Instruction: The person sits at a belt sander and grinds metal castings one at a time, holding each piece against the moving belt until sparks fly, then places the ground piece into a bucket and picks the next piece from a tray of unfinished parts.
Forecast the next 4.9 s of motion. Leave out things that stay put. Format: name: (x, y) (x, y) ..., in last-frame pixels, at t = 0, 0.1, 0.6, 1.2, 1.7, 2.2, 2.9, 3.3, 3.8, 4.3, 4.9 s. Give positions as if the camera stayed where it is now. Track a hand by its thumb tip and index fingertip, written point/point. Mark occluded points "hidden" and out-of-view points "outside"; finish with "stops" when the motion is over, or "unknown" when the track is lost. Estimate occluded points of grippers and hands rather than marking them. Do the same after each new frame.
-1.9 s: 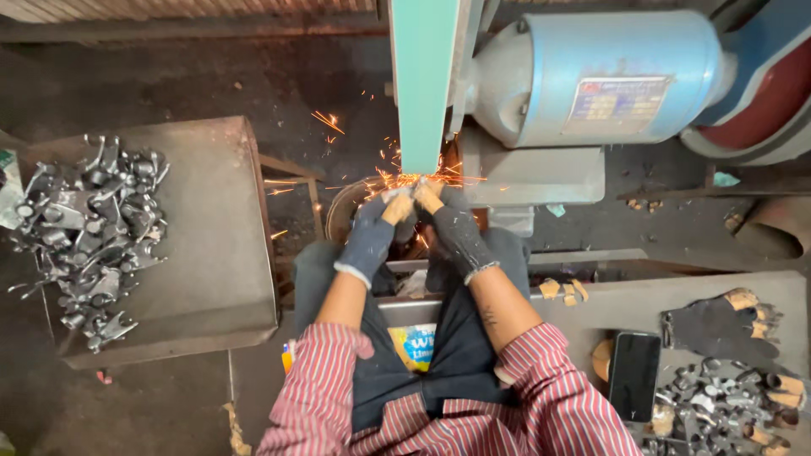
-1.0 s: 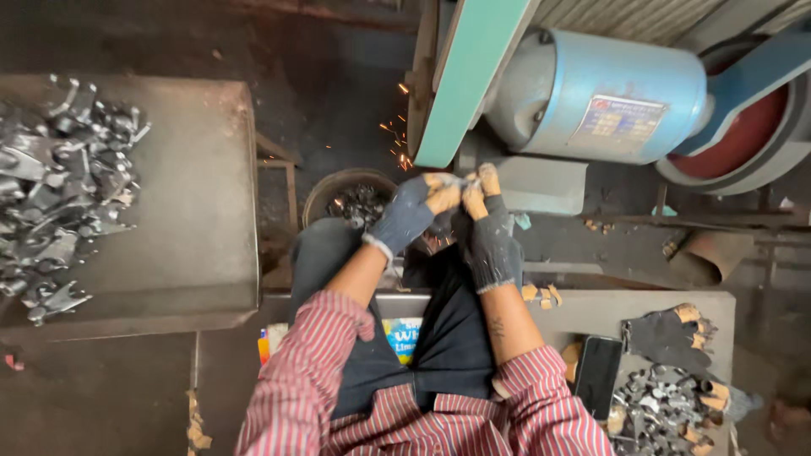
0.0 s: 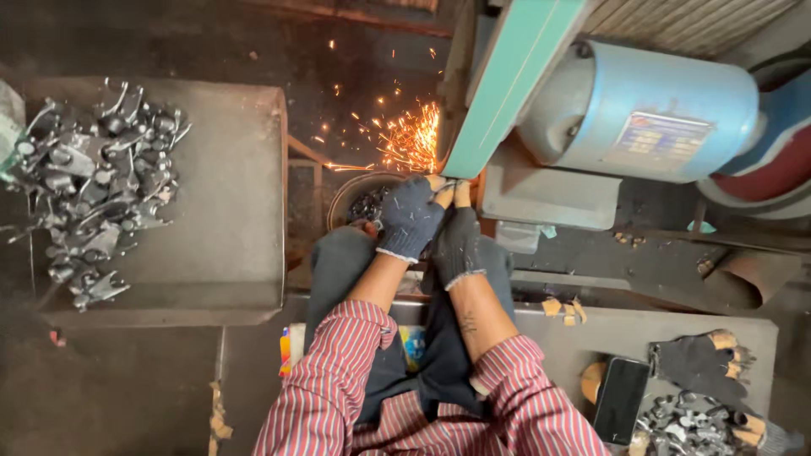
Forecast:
forked metal casting: (450, 184) (453, 180) (445, 182) (467, 183) (473, 185) (458, 217) (449, 199) (447, 248) (450, 194) (447, 191) (435, 179)
left hand: (449, 193)/(441, 184) (449, 190)/(440, 182) (440, 188)/(445, 180) (463, 187)/(463, 188) (474, 187)/(474, 185) (452, 246)/(458, 202) (450, 216)/(453, 186) (465, 278)/(449, 219) (450, 185)/(464, 192) (449, 207)/(458, 194) (433, 187)/(430, 178)
right hand: (462, 180)/(444, 176) (463, 183)/(443, 180) (451, 185)/(447, 184) (479, 185)/(469, 182) (484, 201)/(486, 193) (454, 239)/(465, 212) (440, 211)/(438, 198) (452, 252)/(426, 231) (451, 191)/(440, 183) (437, 208)/(436, 198) (443, 186)/(437, 185)

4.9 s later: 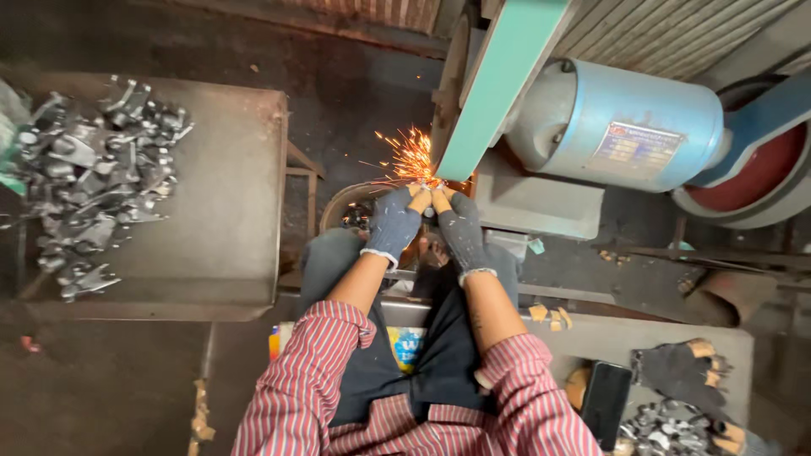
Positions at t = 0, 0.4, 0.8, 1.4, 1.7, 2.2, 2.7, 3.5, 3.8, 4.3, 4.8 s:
forked metal casting: (428, 187) (472, 202) (476, 193) hidden hidden hidden hidden hidden hidden hidden hidden
forked metal casting: (86, 281) (86, 281) (86, 281) (129, 266) (279, 208) (435, 213) (443, 189) (468, 200) (454, 199) (445, 189) (453, 195)
left hand: (426, 194)/(423, 186) (471, 224)/(453, 210) (428, 217)/(422, 195) (174, 269)/(158, 252) (290, 223)/(265, 194) (428, 229)/(437, 223) (432, 195)/(435, 193) (466, 217)/(463, 201) (445, 212)/(447, 201) (447, 200)/(445, 190) (444, 209)/(445, 200)
right hand: (436, 194)/(430, 194) (478, 202)/(474, 194) (492, 189)/(485, 189) (381, 278)/(386, 249) (389, 274)/(391, 250) (439, 217)/(419, 215) (451, 195)/(446, 193) (480, 207)/(485, 186) (452, 205)/(448, 198) (453, 195)/(448, 200) (451, 196)/(445, 197)

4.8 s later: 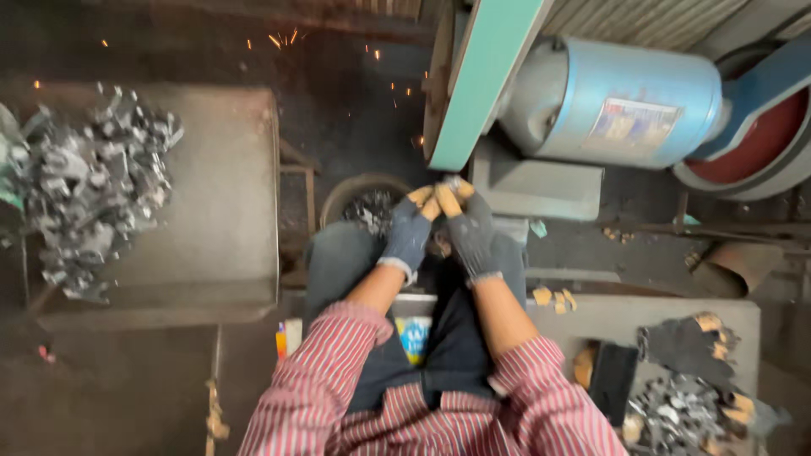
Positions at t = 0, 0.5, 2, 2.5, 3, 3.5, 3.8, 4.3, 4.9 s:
forked metal casting: (446, 185) (433, 176) (449, 202) (436, 202) (448, 229) (456, 221) (441, 247) (451, 236) (439, 200)
left hand: (438, 200)/(439, 190) (427, 184)/(428, 181) (447, 214)/(458, 207) (435, 214)/(442, 198) (447, 259)/(441, 208) (454, 247)/(452, 219) (444, 288)/(426, 231) (452, 265)/(455, 218) (439, 222)/(448, 201)
right hand: (444, 187)/(439, 188) (441, 181)/(436, 184) (438, 223)/(440, 193) (424, 205)/(423, 198) (437, 254)/(439, 234) (454, 240)/(442, 228) (435, 258)/(424, 258) (447, 265)/(460, 221) (432, 200)/(427, 191)

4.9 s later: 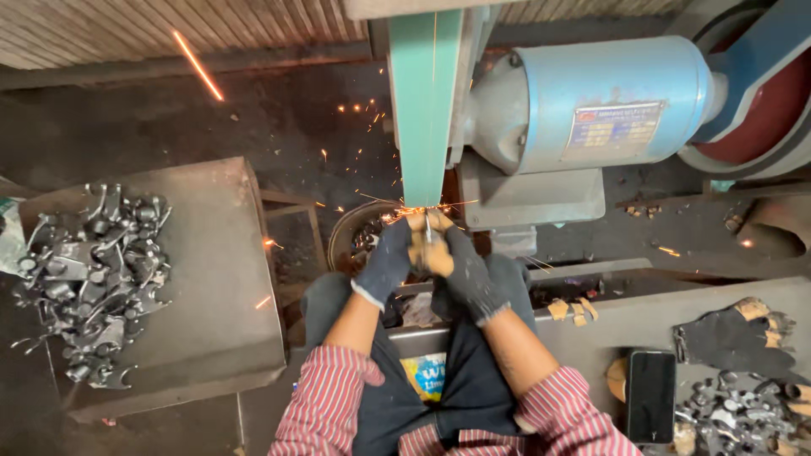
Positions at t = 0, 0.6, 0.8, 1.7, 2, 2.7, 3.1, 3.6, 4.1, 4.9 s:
forked metal casting: (427, 229) (428, 223) (421, 207) (413, 236) hidden hidden hidden hidden hidden hidden
forked metal casting: hidden hidden hidden hidden (83, 362) (136, 345) (270, 296) (422, 277) (410, 209) (436, 201)
left hand: (435, 248)/(440, 224) (426, 234)/(423, 213) (420, 212)/(420, 209) (319, 284)/(322, 267) (103, 357)/(46, 368) (176, 331)/(177, 325) (286, 302)/(262, 287) (424, 295)/(426, 285) (420, 222)/(414, 219) (433, 207)/(434, 202)
right hand: (420, 232)/(415, 222) (433, 223)/(429, 220) (429, 210)/(424, 212) (462, 223)/(461, 211) (388, 298)/(395, 268) (402, 329)/(403, 297) (388, 324)/(384, 304) (447, 276)/(431, 259) (417, 202)/(403, 211) (448, 209)/(439, 204)

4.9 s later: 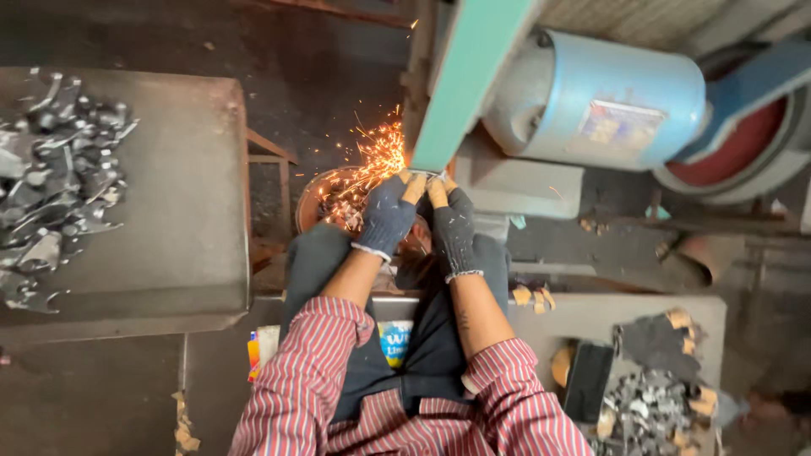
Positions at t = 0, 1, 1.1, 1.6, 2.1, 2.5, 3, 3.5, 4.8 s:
forked metal casting: (424, 175) (409, 172) (415, 172) (419, 176) (421, 176) (421, 175) (442, 179) (418, 217) (417, 226)
left hand: (422, 180)/(422, 176) (403, 188)/(405, 174) (411, 188)/(411, 176) (418, 186)/(410, 181) (412, 186)/(421, 177) (413, 179)/(415, 178) (437, 184)/(436, 182) (418, 245)/(418, 200) (422, 251)/(412, 197)
right hand: (436, 184)/(426, 178) (411, 176)/(400, 175) (415, 176)/(407, 181) (434, 176)/(416, 175) (414, 178)/(409, 182) (429, 180)/(424, 178) (453, 179)/(443, 180) (411, 231)/(413, 220) (414, 248)/(423, 222)

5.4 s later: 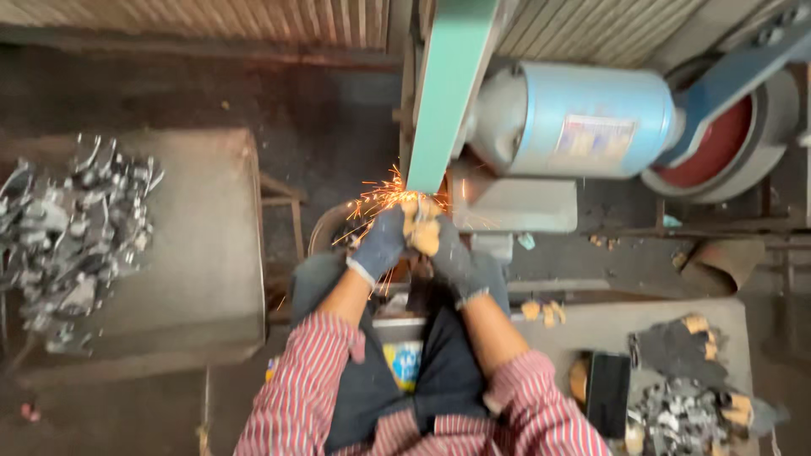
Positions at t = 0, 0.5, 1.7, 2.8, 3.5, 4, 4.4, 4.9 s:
forked metal casting: (418, 213) (417, 212) (450, 199) hidden hidden hidden hidden hidden
forked metal casting: (70, 343) (70, 343) (70, 343) (43, 344) (413, 279) (407, 204) (437, 202) (447, 201)
left hand: (432, 225)/(434, 211) (423, 227)/(430, 209) (456, 216)/(453, 224) (77, 317)/(72, 309) (387, 278)/(392, 266) (409, 212)/(405, 202) (431, 206)/(432, 203) (448, 212)/(452, 209)
right hand: (415, 215)/(406, 200) (409, 238)/(409, 213) (466, 192)/(449, 193) (374, 303)/(377, 275) (433, 265)/(412, 255) (413, 195)/(397, 203) (443, 206)/(435, 206) (463, 208)/(456, 201)

